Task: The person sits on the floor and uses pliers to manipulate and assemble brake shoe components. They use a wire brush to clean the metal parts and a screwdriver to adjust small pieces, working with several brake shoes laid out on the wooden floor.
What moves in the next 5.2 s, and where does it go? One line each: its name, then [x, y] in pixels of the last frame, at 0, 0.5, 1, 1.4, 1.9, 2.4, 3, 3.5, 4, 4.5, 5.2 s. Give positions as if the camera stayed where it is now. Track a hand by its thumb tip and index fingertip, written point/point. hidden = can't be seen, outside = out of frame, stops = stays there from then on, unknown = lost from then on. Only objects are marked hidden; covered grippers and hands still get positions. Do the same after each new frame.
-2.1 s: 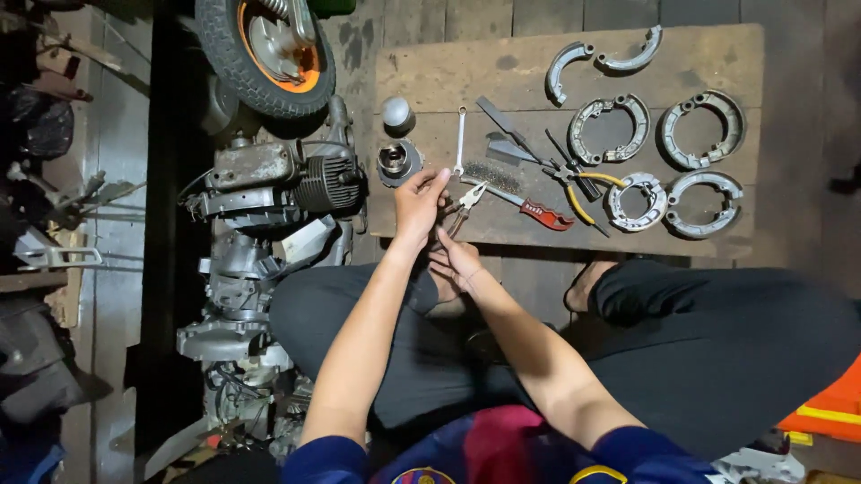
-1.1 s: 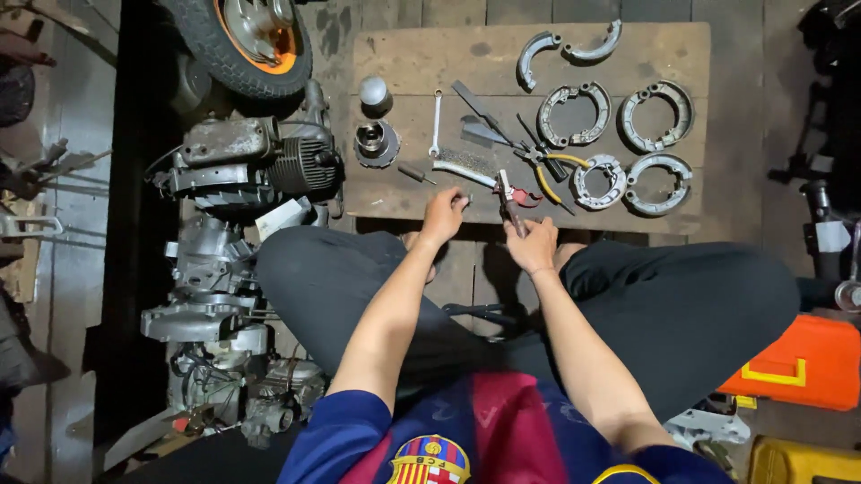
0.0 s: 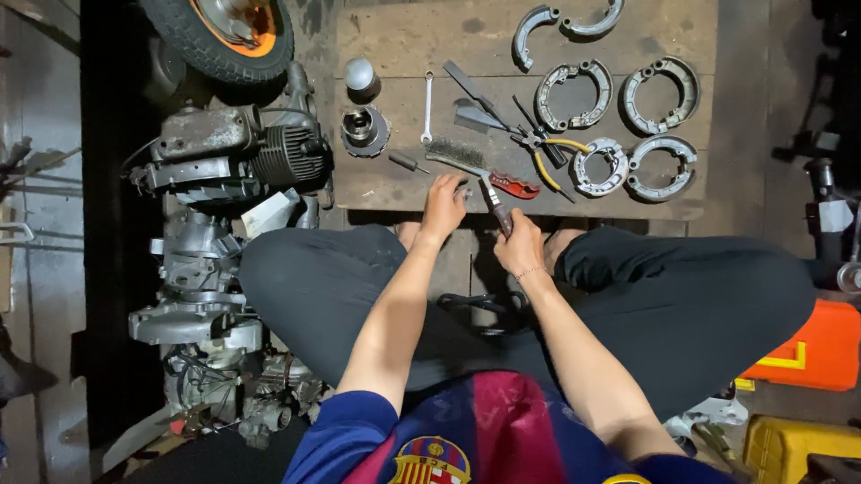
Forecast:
left hand: [464, 190]/[465, 179] [470, 202]/[474, 192] [465, 195]/[464, 188] [463, 205]/[461, 190] [463, 199]/[462, 192] [464, 199]/[460, 194] [457, 202]/[463, 194] [461, 201]/[466, 187] [476, 198]/[476, 187] stops

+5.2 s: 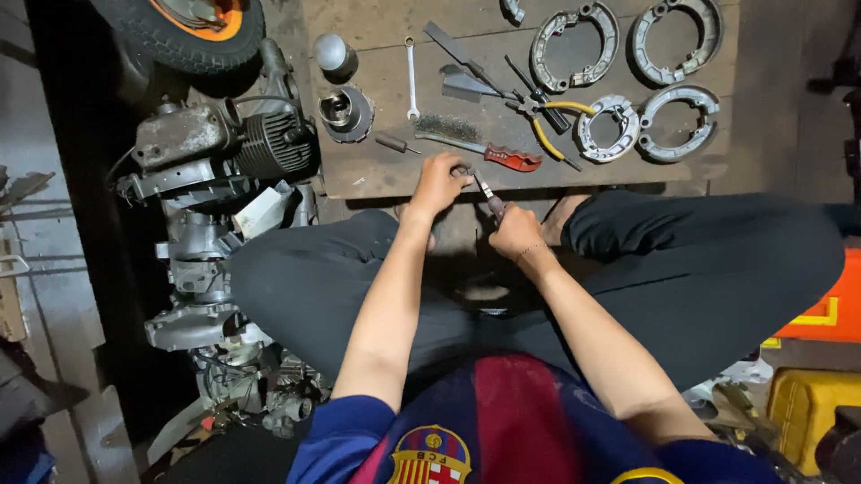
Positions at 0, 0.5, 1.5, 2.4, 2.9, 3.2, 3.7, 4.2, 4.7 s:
left hand: [471, 181]/[466, 166] [470, 181]/[465, 168] [473, 185]/[465, 174] [476, 182]/[468, 178] stops

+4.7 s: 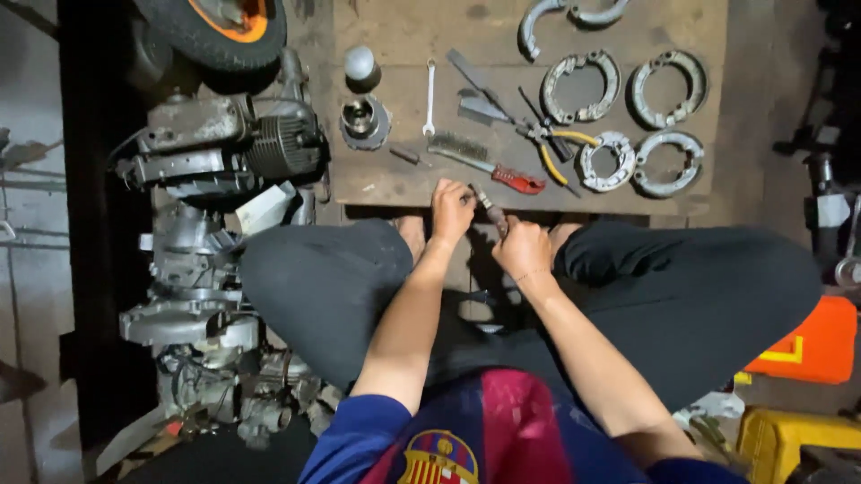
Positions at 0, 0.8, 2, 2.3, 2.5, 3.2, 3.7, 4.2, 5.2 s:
brown-handled combination pliers: [491, 211] [508, 201] [478, 214] [492, 223] stops
small metal clip: [467, 198] [476, 193] [561, 157] [578, 99] [612, 100] [620, 164] [586, 165] [584, 155] [581, 114]
left hand: [474, 198]/[472, 198] [482, 196]/[474, 196] [550, 155]/[559, 141] [563, 108]/[577, 96] [589, 100]/[601, 100] [605, 165]/[611, 141] [578, 165]/[582, 161] [588, 158]/[588, 149] [574, 103]/[578, 93]
right hand: [507, 234]/[508, 227] [521, 227]/[521, 210] [487, 239]/[493, 196] [577, 117]/[586, 94] [663, 117]/[692, 32] [650, 159]/[640, 172] [599, 158]/[598, 161] [591, 152]/[591, 153] [636, 97]/[616, 63]

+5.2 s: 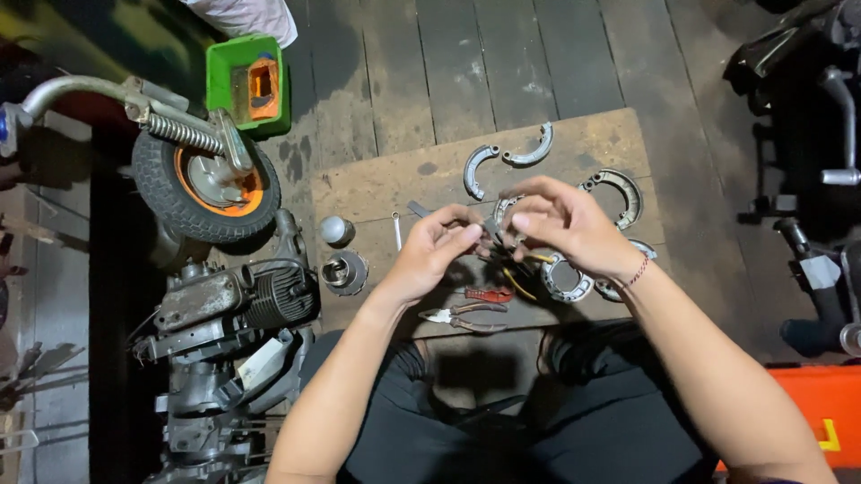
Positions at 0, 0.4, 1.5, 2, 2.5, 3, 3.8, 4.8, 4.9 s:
small metal clip: [487, 235] [502, 207] [570, 158] [501, 182] [478, 213] [481, 224] [490, 222] [516, 196] [519, 191]
curved grey brake shoe: [472, 165] [472, 165] [471, 144] [445, 172] [427, 210] [430, 211] [435, 213] [499, 218] [504, 217]
left hand: [477, 230]/[484, 220] [496, 214]/[494, 203] [481, 153]/[449, 145] [449, 160]/[422, 164] [431, 198]/[409, 205] [442, 206]/[419, 201] [449, 206]/[425, 198] [506, 249]/[511, 247] [495, 252]/[515, 236]
right hand: [519, 221]/[505, 195] [515, 215]/[517, 191] [567, 169]/[573, 153] [502, 186]/[499, 171] [481, 219]/[477, 203] [477, 231]/[477, 212] [483, 228]/[486, 211] [523, 192]/[518, 197] [527, 188]/[522, 191]

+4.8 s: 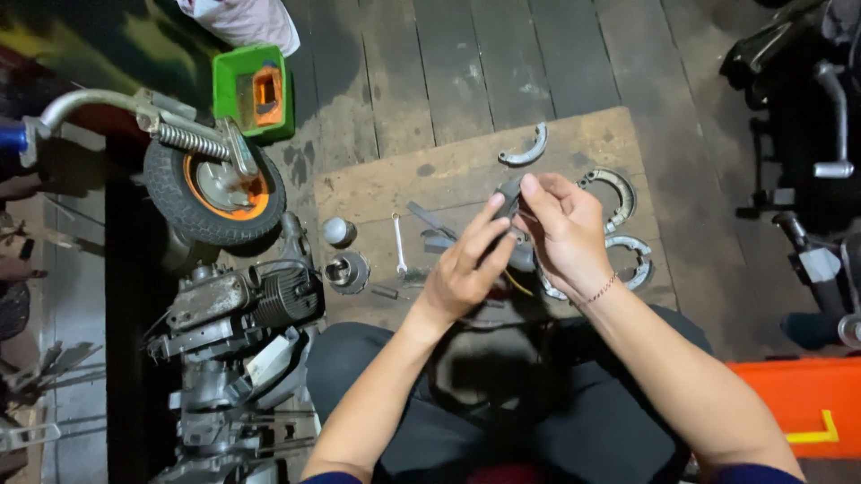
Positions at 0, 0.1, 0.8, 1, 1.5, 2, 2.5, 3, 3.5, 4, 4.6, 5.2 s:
small metal clip: [521, 186] [523, 181] [498, 197] [479, 220] [481, 223] [485, 215] [489, 211] [506, 199] [477, 232] [472, 264] [473, 275] [478, 277]
curved grey brake shoe: [504, 206] [509, 204] [482, 217] [462, 230] [460, 236] [451, 231] [451, 239] [450, 249] [447, 263] [439, 281] [441, 293] [452, 288]
left hand: [511, 235]/[516, 233] [500, 239]/[519, 222] [479, 237]/[465, 186] [463, 236]/[469, 198] [462, 239]/[471, 211] [461, 221]/[468, 201] [465, 222]/[471, 210] [466, 222]/[469, 212] [469, 235]/[476, 246] [472, 256]/[478, 270] [475, 270]/[476, 297] [493, 307]/[487, 299]
right hand: [528, 182]/[523, 187] [531, 177]/[527, 181] [493, 206]/[503, 190] [475, 228]/[481, 212] [481, 236]/[485, 222] [483, 230]/[485, 219] [529, 226]/[495, 213] [500, 214]/[503, 190] [489, 233]/[476, 230] [480, 270]/[473, 259] [482, 284]/[473, 269] [486, 286]/[475, 275]

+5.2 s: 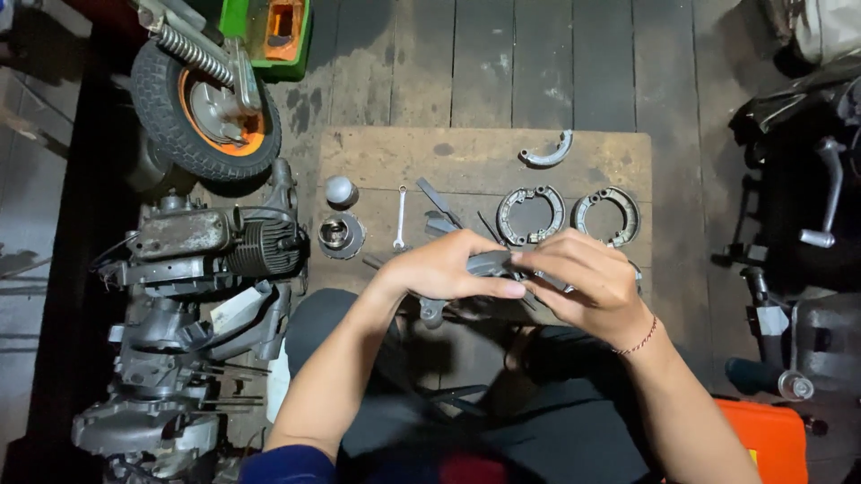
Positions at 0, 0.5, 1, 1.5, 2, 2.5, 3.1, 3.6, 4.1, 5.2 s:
small metal clip: [515, 262] [503, 263] [512, 252] [516, 249] [522, 254] [522, 253] [531, 260] [521, 272] [523, 271] [514, 227]
curved grey brake shoe: [474, 269] [467, 270] [462, 286] [471, 284] [474, 288] [479, 290] [481, 293] [473, 294] [471, 294] [475, 241]
left hand: [515, 295]/[504, 287] [518, 288]/[489, 289] [509, 251]/[506, 286] [500, 232]/[512, 279] [508, 238]/[516, 288] [513, 235]/[521, 285] [520, 245]/[522, 292] [522, 259]/[509, 308] [507, 257]/[497, 306] [507, 231]/[497, 228]
right hand: [520, 273]/[514, 260] [520, 275]/[507, 269] [522, 284]/[528, 219] [525, 255]/[502, 229] [528, 263]/[501, 242] [533, 260]/[513, 243] [531, 269]/[515, 242] [514, 282]/[503, 265] [510, 277]/[500, 265] [528, 235]/[516, 205]

